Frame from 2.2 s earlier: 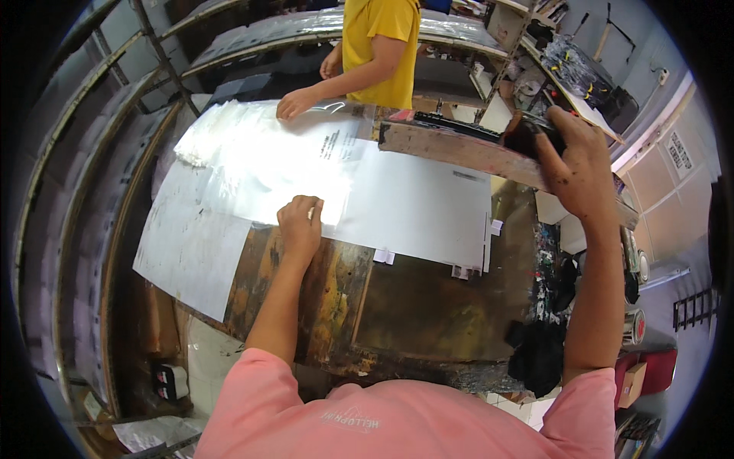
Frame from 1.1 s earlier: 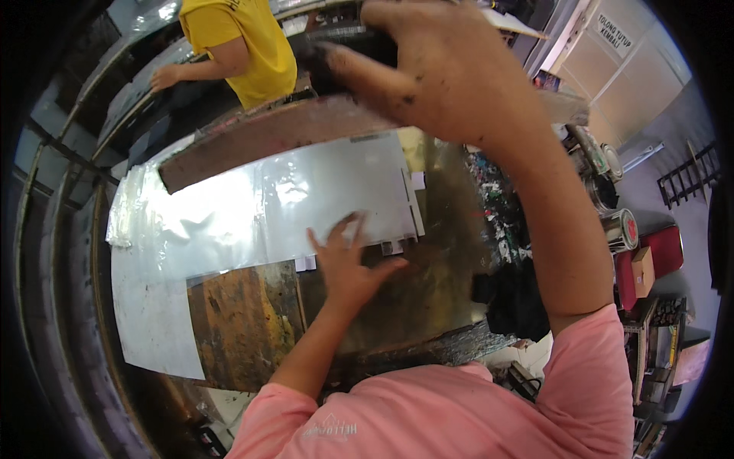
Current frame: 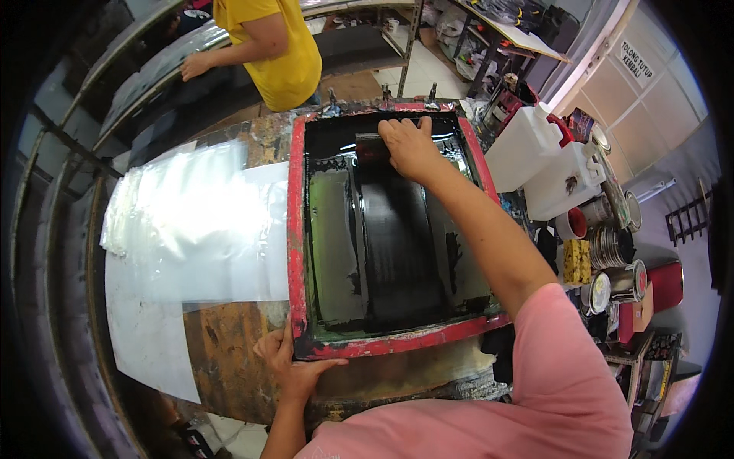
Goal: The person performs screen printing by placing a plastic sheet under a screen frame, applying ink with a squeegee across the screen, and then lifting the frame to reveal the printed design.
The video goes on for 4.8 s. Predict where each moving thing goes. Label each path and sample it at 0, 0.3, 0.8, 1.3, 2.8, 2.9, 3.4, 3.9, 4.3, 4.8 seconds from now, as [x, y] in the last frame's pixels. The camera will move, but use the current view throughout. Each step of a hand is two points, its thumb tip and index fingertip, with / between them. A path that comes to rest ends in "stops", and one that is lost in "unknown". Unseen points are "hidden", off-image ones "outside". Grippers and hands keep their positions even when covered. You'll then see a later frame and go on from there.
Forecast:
red wooden screen printing frame: [392, 224] [395, 223] [366, 182] [300, 159] [398, 232] [396, 230] [393, 230] [398, 230] [404, 225] [334, 146]
ink-stained wooden squeegee: [388, 147] [418, 282] [432, 106] [432, 76] [426, 254] [414, 266] [382, 146] [404, 291] [424, 241] [426, 193]
clear plastic sheet: [270, 229] [270, 229] [346, 243] [267, 238] hidden hidden hidden hidden hidden hidden
clear plastic sheet: hidden hidden hidden hidden [258, 240] [258, 240] [258, 240] [258, 240] [258, 240] [342, 231]
left hand: [346, 364]/[291, 318] [342, 354]/[285, 312] [344, 315]/[288, 272] [222, 259]/[193, 244] [316, 331]/[263, 273] [334, 351]/[282, 300] [343, 365]/[298, 327] [339, 347]/[297, 317] [316, 317]/[248, 263] [281, 245]/[245, 227]
right hand: [397, 154]/[388, 135] [434, 280]/[424, 259] [435, 86]/[465, 73] [452, 72]/[463, 54] [428, 258]/[440, 210] [429, 265]/[422, 231] [394, 156]/[386, 137] [410, 292]/[407, 281] [396, 268]/[439, 219] [441, 129]/[472, 82]

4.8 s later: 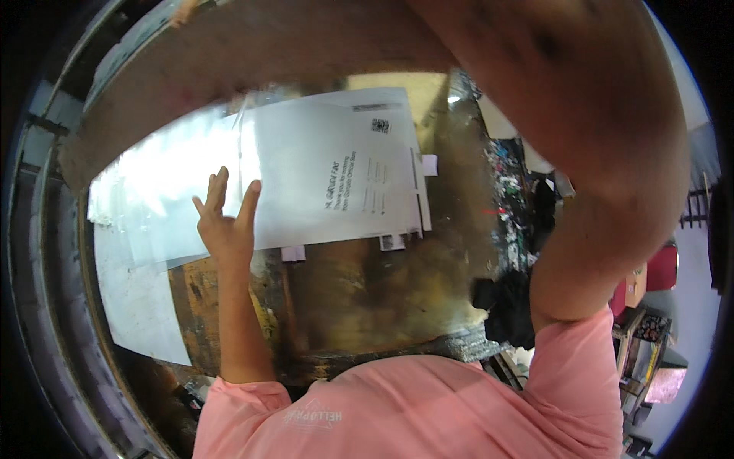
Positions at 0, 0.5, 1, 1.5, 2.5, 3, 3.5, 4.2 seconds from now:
red wooden screen printing frame: [287, 52] [280, 108] [313, 126] [269, 76] [387, 173] [386, 173] [366, 164] [335, 53]
ink-stained wooden squeegee: [409, 111] [407, 35] [404, 46] [397, 171] [391, 235] [377, 79] [437, 180] hidden
clear plastic sheet: [327, 172] [187, 193] [187, 193] hidden hidden hidden hidden hidden
clear plastic sheet: hidden hidden [306, 173] [319, 191] [247, 179] [247, 179] [247, 179] [279, 181]
left hand: [261, 188]/[225, 173] [187, 226]/[155, 213] [374, 260]/[340, 204] [419, 275]/[396, 219] [326, 306]/[282, 270] [327, 315]/[274, 266] [276, 291]/[190, 224] [214, 228]/[191, 214]
right hand: [420, 17]/outside [407, 44]/outside [350, 58]/[415, 4] [354, 75]/[446, 32] [410, 230]/[400, 221] [390, 98]/[381, 73] [409, 210]/[460, 160] [417, 14]/[481, 21]

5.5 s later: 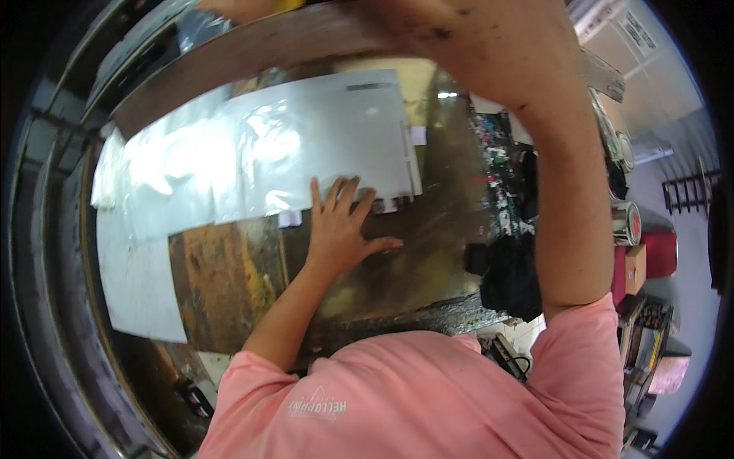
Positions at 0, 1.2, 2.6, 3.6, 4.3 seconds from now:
red wooden screen printing frame: [321, 40] [375, 150] [276, 33] [451, 127] [397, 131]
ink-stained wooden squeegee: hidden [364, 67] outside [412, 191] [373, 221]
clear plastic sheet: [323, 147] [247, 157] [249, 170] [232, 175] hidden
left hand: [396, 245]/[371, 193] [325, 287]/[275, 244] [192, 203]/[173, 192] [378, 204]/[365, 164] [373, 245]/[362, 217]
right hand: outside [376, 75]/[366, 56] outside [411, 201]/[427, 162] [550, 84]/[568, 61]

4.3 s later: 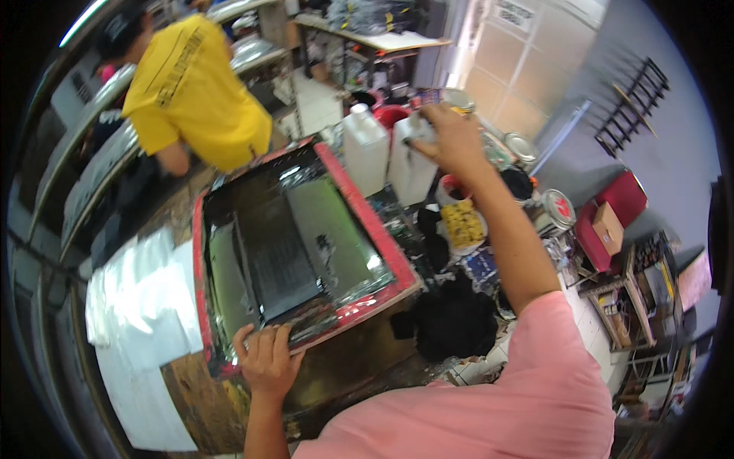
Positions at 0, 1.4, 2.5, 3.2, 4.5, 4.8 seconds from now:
red wooden screen printing frame: [292, 250] [279, 260] [282, 255] [282, 252] [302, 256] [296, 260]
ink-stained wooden squeegee: [296, 325] [316, 326] [314, 326] [319, 329] [297, 313] [301, 310]
left hand: [304, 343]/[284, 325] [306, 339]/[305, 336] [303, 339]/[305, 334] [309, 341]/[309, 338] [290, 333]/[276, 311] [288, 333]/[276, 310]
right hand: [417, 141]/[427, 108] [331, 256]/[310, 248] [328, 217]/[312, 206] [307, 208]/[298, 201] [448, 341]/[449, 309] [420, 331]/[429, 296]

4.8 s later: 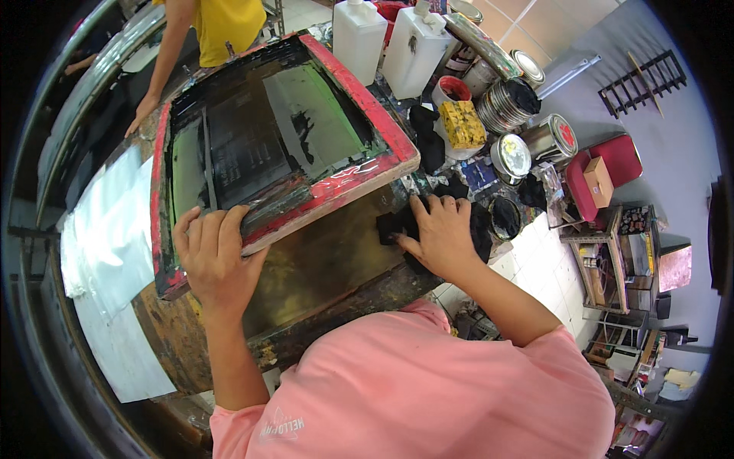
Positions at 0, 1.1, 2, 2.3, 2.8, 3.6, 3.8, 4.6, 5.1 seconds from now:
red wooden screen printing frame: [264, 149] [246, 137] [240, 138] [233, 132] [232, 128] [228, 133] [228, 134] [263, 127] [258, 124]
ink-stained wooden squeegee: [270, 209] [273, 211] [273, 209] [267, 202] [266, 198] [264, 198] [266, 197] [247, 194] [233, 173]
black cloth rag: [442, 235] hidden hidden hidden hidden hidden hidden [396, 226] [437, 235]
left hand: [255, 240]/[239, 208] [277, 237]/[248, 223] [275, 236]/[249, 216] [266, 233]/[241, 209] [270, 224]/[238, 211] [255, 225]/[239, 206] [258, 223]/[241, 205] [240, 220]/[214, 185] [224, 215]/[205, 169]
right hand: [405, 238]/[415, 199] [335, 167]/[338, 157] [333, 160]/[334, 148] [321, 154]/[323, 140] [290, 129]/[291, 115] [284, 130]/[284, 116] [285, 129]/[283, 115] [399, 231]/[391, 203] [450, 244]/[440, 234]

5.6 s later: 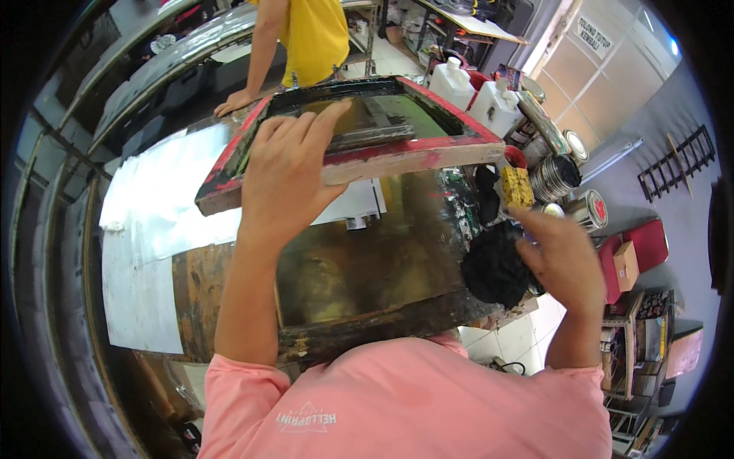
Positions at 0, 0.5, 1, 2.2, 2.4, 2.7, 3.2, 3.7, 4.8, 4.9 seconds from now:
red wooden screen printing frame: [350, 132] [304, 109] [281, 76] [301, 81] [305, 114] [339, 170] [349, 175] stops
ink-stained wooden squeegee: [358, 133] [338, 81] [319, 35] [337, 43] [325, 86] [350, 194] [357, 225] [339, 101] [358, 216] [358, 226]
clear plastic sheet: [178, 195] [178, 195] [251, 191] [240, 189] stops
left hand: [341, 175]/[348, 106] [363, 199]/[367, 157] [325, 244]/[294, 201] [332, 209]/[294, 180] [210, 185]/[200, 145] [297, 260]/[257, 226] [313, 282]/[264, 241] [316, 293]/[263, 247] [310, 279]/[271, 246] [310, 280]/[272, 246]
right hand: [521, 246]/[514, 210] [335, 82]/[348, 67] [289, 39]/[339, 33] [305, 47]/[343, 37] [320, 94]/[342, 73] [370, 200]/[351, 174] [377, 227]/[363, 214] [350, 107]/[338, 93] [377, 220]/[363, 201] [374, 226]/[361, 213]

